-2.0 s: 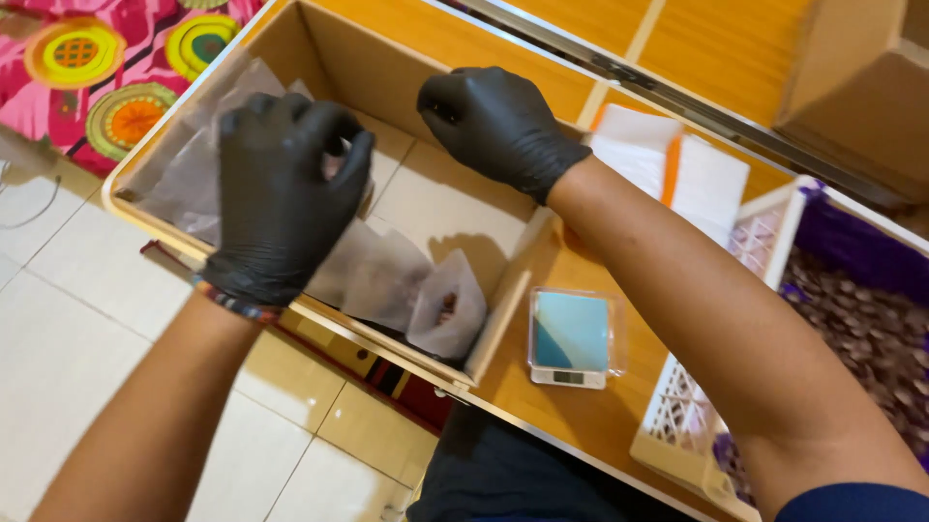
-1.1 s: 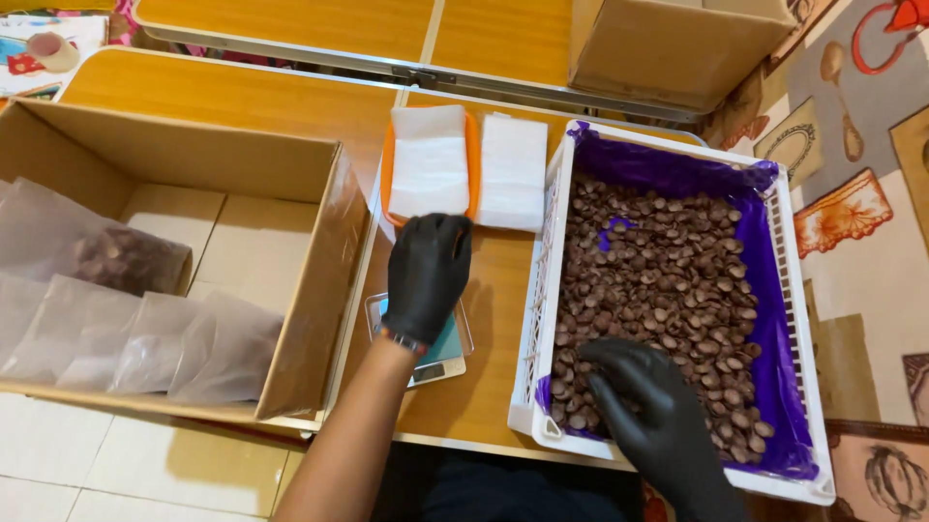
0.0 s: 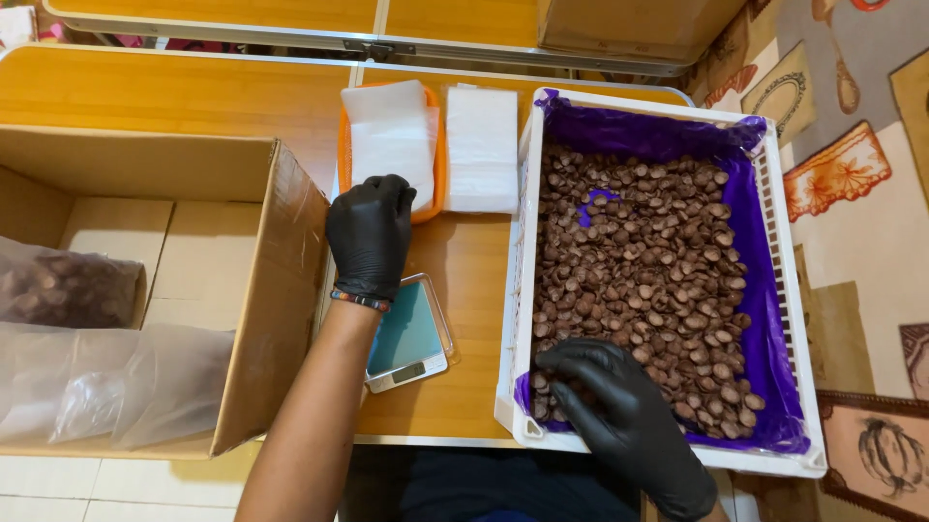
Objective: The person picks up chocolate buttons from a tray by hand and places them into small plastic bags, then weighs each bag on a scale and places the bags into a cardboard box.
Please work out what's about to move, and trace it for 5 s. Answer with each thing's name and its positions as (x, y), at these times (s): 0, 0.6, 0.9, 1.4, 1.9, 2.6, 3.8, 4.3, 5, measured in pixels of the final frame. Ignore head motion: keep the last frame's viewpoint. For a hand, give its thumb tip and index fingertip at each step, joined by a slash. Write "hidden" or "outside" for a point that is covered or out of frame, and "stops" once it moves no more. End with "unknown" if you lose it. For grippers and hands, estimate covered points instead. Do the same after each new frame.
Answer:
empty translucent plastic bag: (390, 145) (531, 342) (505, 510) (525, 481) (524, 485) (528, 476) (470, 507) outside outside
left hand: (406, 190)/(403, 196) (520, 389)/(533, 371) (494, 482)/(513, 460) (451, 456)/(455, 413) (445, 453)/(440, 463) (454, 479)/(467, 460) (431, 508)/(447, 483) outside/(452, 495) outside/(466, 499)
right hand: (558, 386)/(542, 363) (560, 435)/(581, 376) (534, 513)/(528, 477) (605, 483)/(597, 464) (612, 471)/(609, 456) (615, 473)/(606, 445) outside/(506, 475) outside/(488, 502) (503, 518)/(485, 496)

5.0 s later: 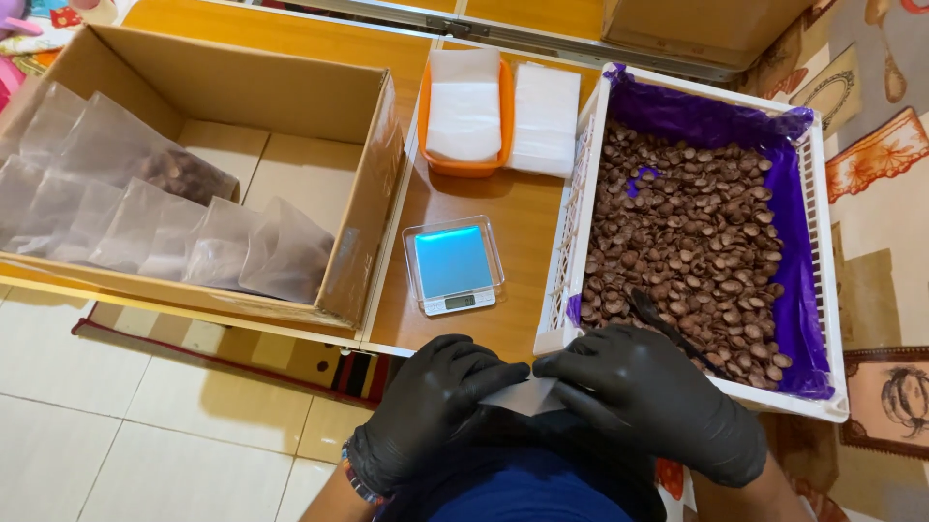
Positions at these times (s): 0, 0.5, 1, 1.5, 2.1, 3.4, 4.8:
empty translucent plastic bag: (525, 394) (540, 390) (538, 381) (524, 304) (536, 320) (534, 329) (555, 353)
left hand: (504, 399)/(526, 362) (518, 393)/(540, 374) (503, 376)/(531, 356) (542, 368)/(518, 335) (491, 347)/(485, 333) (494, 356)/(491, 342) (506, 392)/(504, 402)
right hand: (554, 387)/(538, 369) (563, 387)/(547, 366) (571, 372)/(557, 354) (564, 324)/(552, 315) (570, 333)/(586, 347) (559, 357)/(568, 355) (603, 369)/(605, 386)

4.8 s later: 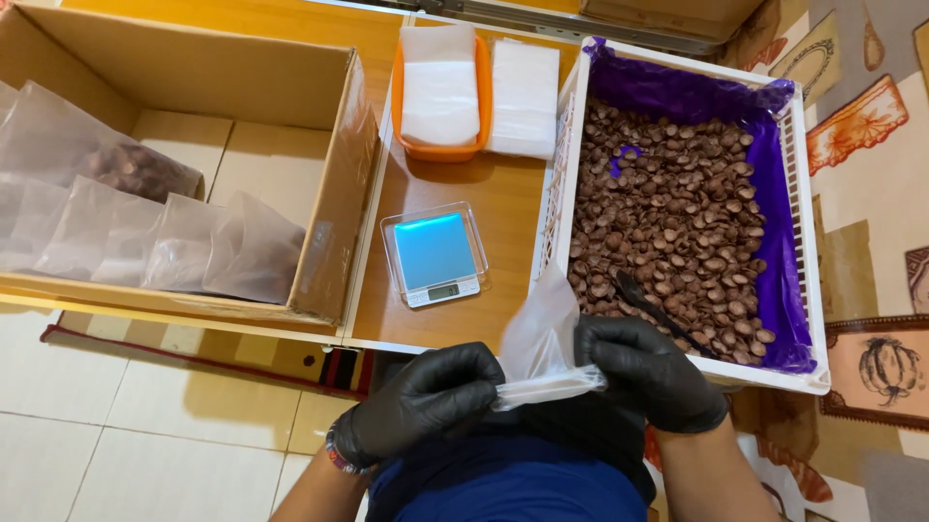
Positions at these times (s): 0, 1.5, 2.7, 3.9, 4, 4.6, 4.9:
empty translucent plastic bag: (541, 342) (531, 333) (532, 352) (516, 398) (513, 391) (512, 360) (530, 352)
left hand: (493, 385)/(491, 395) (509, 354)/(505, 328) (461, 329)/(465, 320) (500, 358)/(494, 348) (503, 359)/(489, 345) (494, 336)/(480, 334) (512, 363)/(518, 352)
right hand: (591, 356)/(593, 372) (575, 325)/(567, 322) (554, 355)/(542, 287) (549, 374)/(530, 348) (550, 359)/(543, 346) (558, 362)/(556, 353) (558, 376)/(553, 366)

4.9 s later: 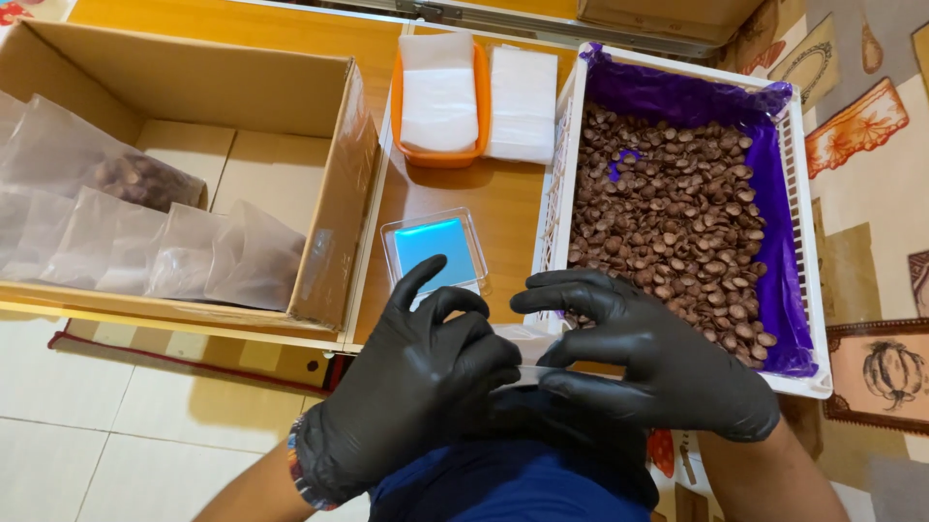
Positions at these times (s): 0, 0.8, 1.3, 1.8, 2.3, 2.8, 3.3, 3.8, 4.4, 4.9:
empty translucent plastic bag: (523, 360) (505, 399) (500, 402) (504, 388) (505, 356) (500, 346) (485, 363) (491, 374) (486, 386) (492, 384)
left hand: (506, 371)/(511, 360) (500, 360)/(501, 351) (495, 357)/(492, 357) (508, 363)/(507, 353) (509, 362)/(500, 356) (473, 359)/(488, 366) (478, 357)/(479, 363) (474, 369)/(481, 370) (482, 386)/(477, 354) (480, 380)/(479, 360)
right hand: (551, 384)/(545, 373) (542, 372)/(541, 367) (539, 387)/(544, 372) (534, 385)/(541, 373) (541, 372)/(527, 362) (542, 368)/(527, 360) (529, 348)/(532, 333) (572, 358)/(532, 330) (526, 380)/(535, 375) (538, 377)/(538, 366)

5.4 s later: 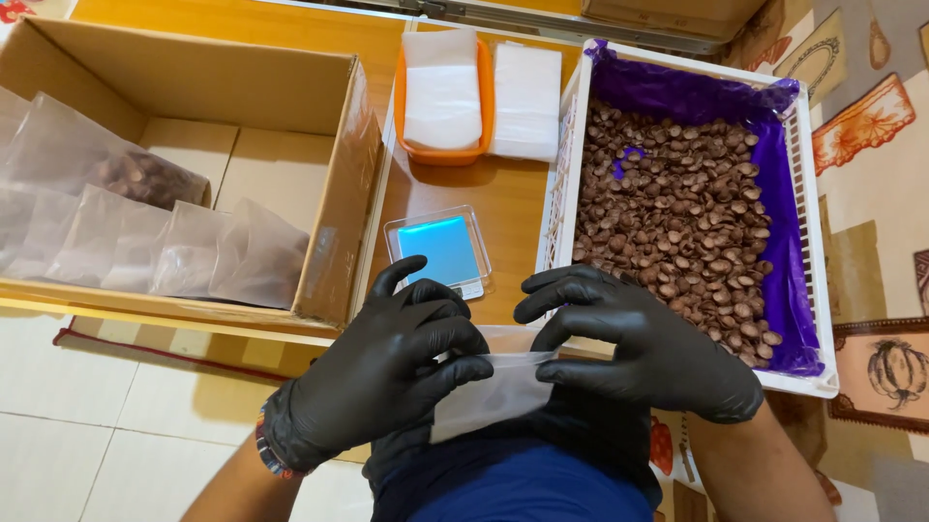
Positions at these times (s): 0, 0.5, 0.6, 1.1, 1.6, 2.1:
left hand: (488, 365)/(479, 357) (485, 358)/(480, 359) (486, 356)/(479, 361) (501, 366)/(506, 360) (495, 372)/(485, 359) (497, 368)/(498, 342)
right hand: (539, 379)/(543, 361) (537, 373)/(548, 361) (534, 384)/(546, 357) (524, 396)/(513, 374) (527, 382)/(537, 376) (537, 378)/(544, 362)

